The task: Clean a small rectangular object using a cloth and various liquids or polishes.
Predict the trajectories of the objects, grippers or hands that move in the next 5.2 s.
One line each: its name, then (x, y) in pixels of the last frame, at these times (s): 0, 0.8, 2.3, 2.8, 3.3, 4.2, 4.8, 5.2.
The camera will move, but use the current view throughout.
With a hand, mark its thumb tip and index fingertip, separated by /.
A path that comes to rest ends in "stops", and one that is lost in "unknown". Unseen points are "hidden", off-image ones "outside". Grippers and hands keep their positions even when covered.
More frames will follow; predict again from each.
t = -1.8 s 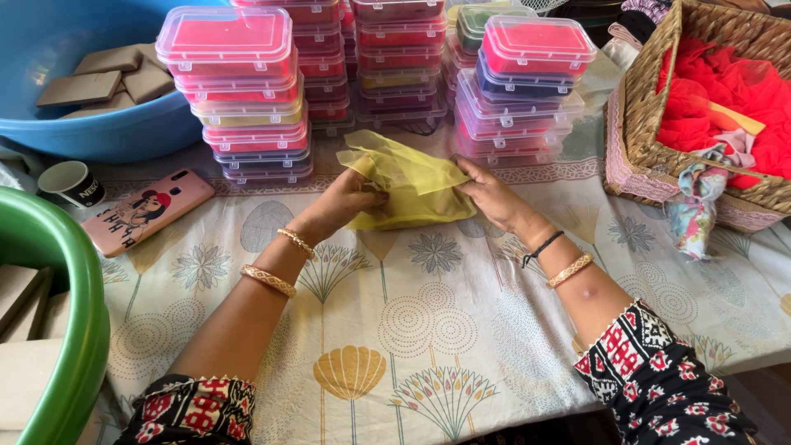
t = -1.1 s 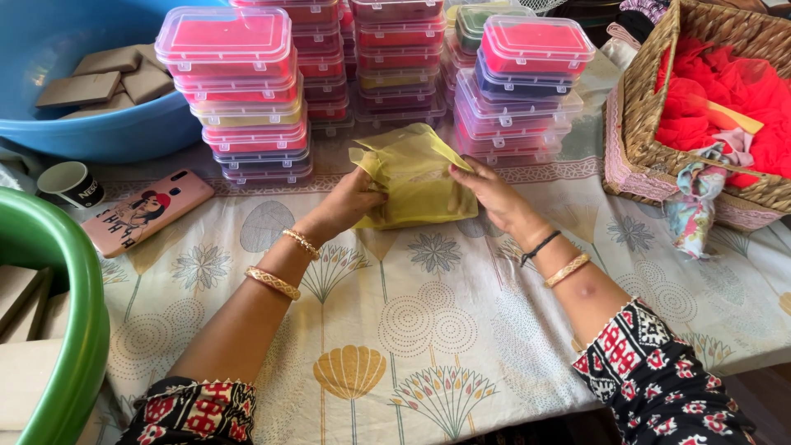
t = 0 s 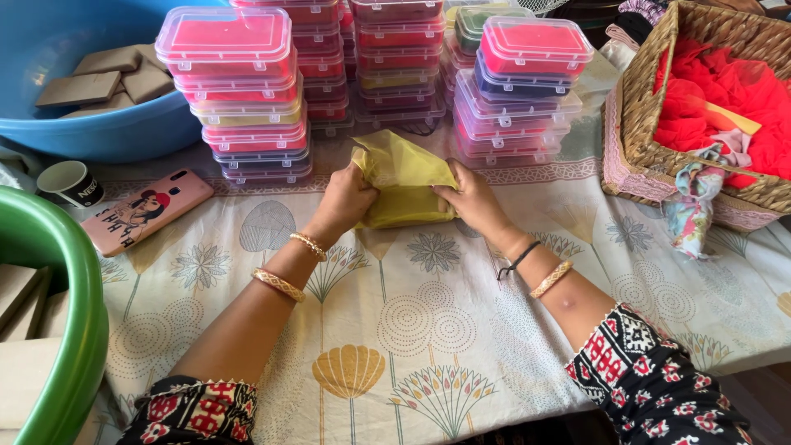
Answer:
yellow cloth-wrapped block: (405, 183) (410, 187) (415, 199) (423, 205) (427, 202) (415, 189) stops
left hand: (373, 189)/(372, 173) (391, 191)/(388, 186) (420, 229)/(401, 178) (413, 241)/(404, 182) (408, 238)/(396, 184) (410, 222)/(392, 171) (386, 213)/(386, 166) (377, 200)/(382, 186)
right hand: (432, 186)/(433, 171) (424, 188)/(426, 183) (416, 219)/(414, 176) (428, 226)/(424, 182) (445, 224)/(433, 180) (451, 182)/(445, 190) (446, 184)/(439, 176) (445, 188)/(436, 176)

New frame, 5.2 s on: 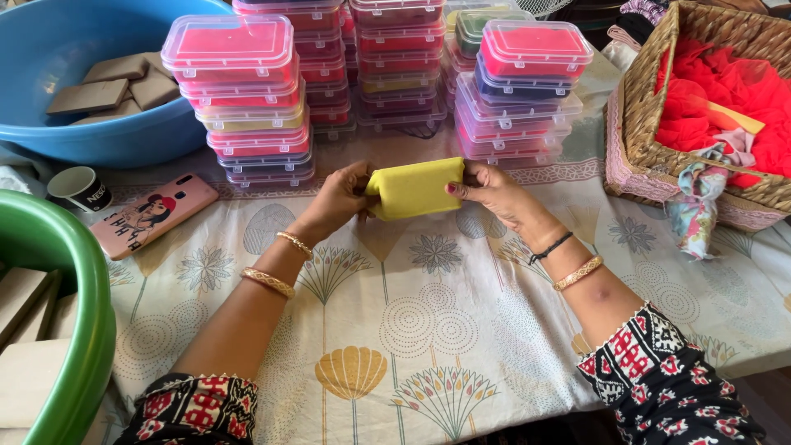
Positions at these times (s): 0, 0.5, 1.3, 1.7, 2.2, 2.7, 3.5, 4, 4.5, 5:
left hand: (381, 202)/(386, 188) (375, 187)/(383, 183) (388, 184)/(380, 173) (388, 185)/(380, 181) (387, 184)/(378, 181) (389, 187)/(376, 184) (414, 207)/(397, 168) (392, 182)/(390, 164) (372, 175)/(378, 165) (368, 173)/(375, 166)
right hand: (449, 190)/(440, 179) (442, 202)/(438, 189) (441, 191)/(445, 179) (441, 190)/(437, 183) (441, 190)/(444, 181) (442, 190)/(444, 170) (440, 192)/(445, 177) (466, 180)/(466, 179) (484, 267)/(501, 252) (544, 369)/(581, 364)

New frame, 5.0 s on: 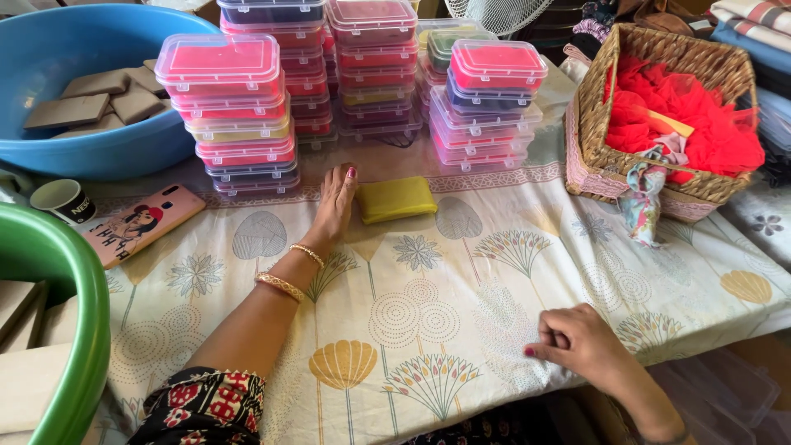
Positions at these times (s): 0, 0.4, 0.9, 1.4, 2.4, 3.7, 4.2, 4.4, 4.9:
clear hinged plastic box: hidden hidden hidden hidden hidden (424, 216) (422, 218) (419, 217) (404, 192)
light blue floral rag: (643, 199) (643, 199) (643, 199) (643, 199) (643, 199) (584, 161) (388, 161) (438, 185) (407, 245)
left hand: (350, 174)/(356, 168) (354, 176)/(357, 170) (355, 181)/(355, 173) (357, 183)/(353, 174) (371, 182)/(371, 180) (371, 186)/(381, 189) (369, 187)/(376, 182) (371, 183)/(378, 184) (350, 171)/(358, 165)
right hand: (521, 352)/(553, 346) (566, 335)/(575, 333) (719, 394)/(779, 393) (730, 382)/(750, 398) unknown

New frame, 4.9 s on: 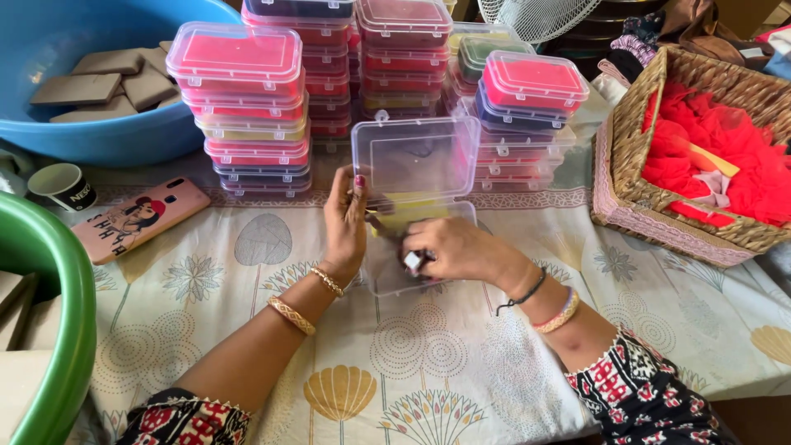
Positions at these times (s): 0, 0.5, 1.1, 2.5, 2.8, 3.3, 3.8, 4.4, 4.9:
clear hinged plastic box: (418, 204) (414, 203) (407, 191) (405, 194) (402, 191) (396, 188) (397, 187) (399, 195) (401, 199)
light blue floral rag: (417, 260) (393, 249) (498, 181) (611, 169) (717, 214) (705, 232) (685, 228) (691, 230) (691, 230)
left hand: (364, 177)/(372, 171) (357, 174)/(366, 170) (345, 167)/(355, 158) (345, 159)/(353, 175) (341, 159)/(349, 173) (337, 157)/(344, 169) (336, 155)/(344, 165) (343, 167)/(349, 175) (349, 172)/(353, 180)
right hand: (419, 266)/(416, 258) (385, 275)/(376, 260) (518, 153)/(498, 162) (618, 141)/(617, 148) (744, 177)/(766, 169) (690, 206)/(715, 189) (707, 200)/(701, 195) (660, 164)/(656, 170) (450, 215)/(438, 179)

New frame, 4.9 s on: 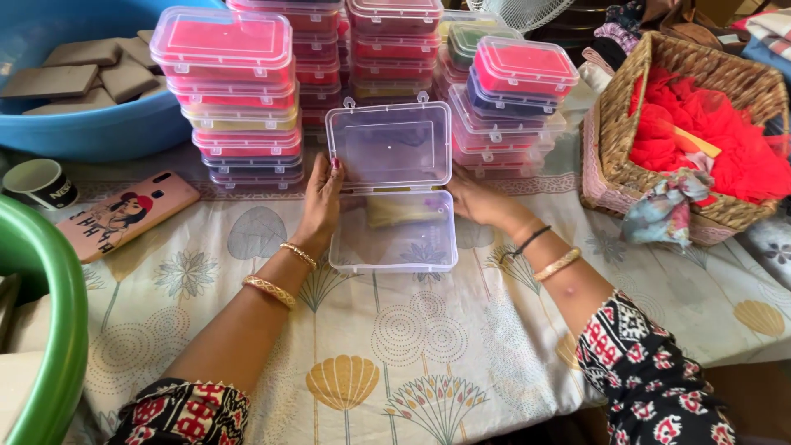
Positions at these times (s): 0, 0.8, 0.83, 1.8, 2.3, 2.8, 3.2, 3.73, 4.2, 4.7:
yellow cloth-wrapped block: (404, 208) (413, 214) (413, 214) (446, 193) (502, 155) (424, 206) stops
clear hinged plastic box: (392, 189) (406, 202) (406, 202) (399, 187) (393, 180) (411, 190) stops
left hand: (339, 163)/(343, 171) (353, 168)/(360, 171) (354, 169)/(361, 171) (347, 163)/(349, 165) (340, 162)/(335, 160) (358, 173)/(350, 147) (410, 204)/(404, 184) (405, 204)/(399, 192) (399, 214)/(396, 202) (404, 237)/(403, 201)
right hand: (440, 205)/(428, 169) (420, 213)/(399, 183) (420, 212)/(400, 186) (463, 201)/(440, 168) (527, 172)/(506, 130) (436, 222)/(406, 188) (438, 221)/(408, 184) (435, 221)/(416, 187) (434, 214)/(419, 192) (453, 226)/(437, 192)

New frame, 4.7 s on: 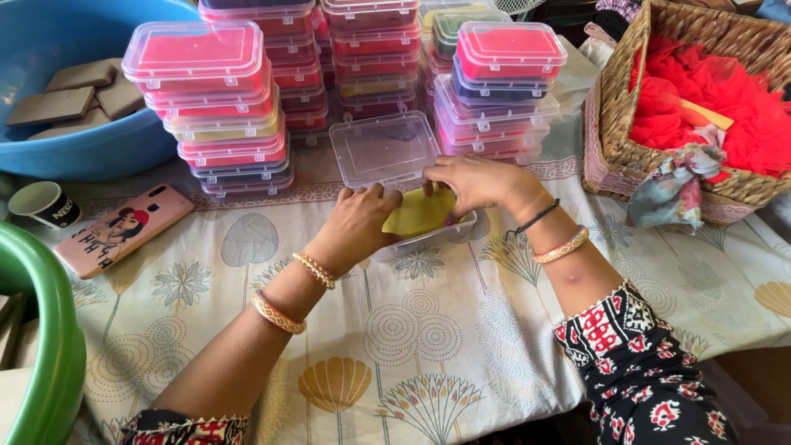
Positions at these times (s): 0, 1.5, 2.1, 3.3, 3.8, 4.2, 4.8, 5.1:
clear hinged plastic box: (400, 190) (398, 198) (409, 217) (405, 215) (406, 213) (413, 212) stops
left hand: (399, 240)/(395, 203) (308, 144)/(328, 141) (408, 245)/(394, 206) (394, 256)/(403, 203) stops
right hand: (449, 224)/(431, 191) (456, 206)/(465, 209) (449, 223)/(472, 209) (442, 235)/(443, 213) (438, 249)/(440, 212) (439, 236)/(448, 207) (527, 80)/(552, 46) (534, 76)/(555, 56)

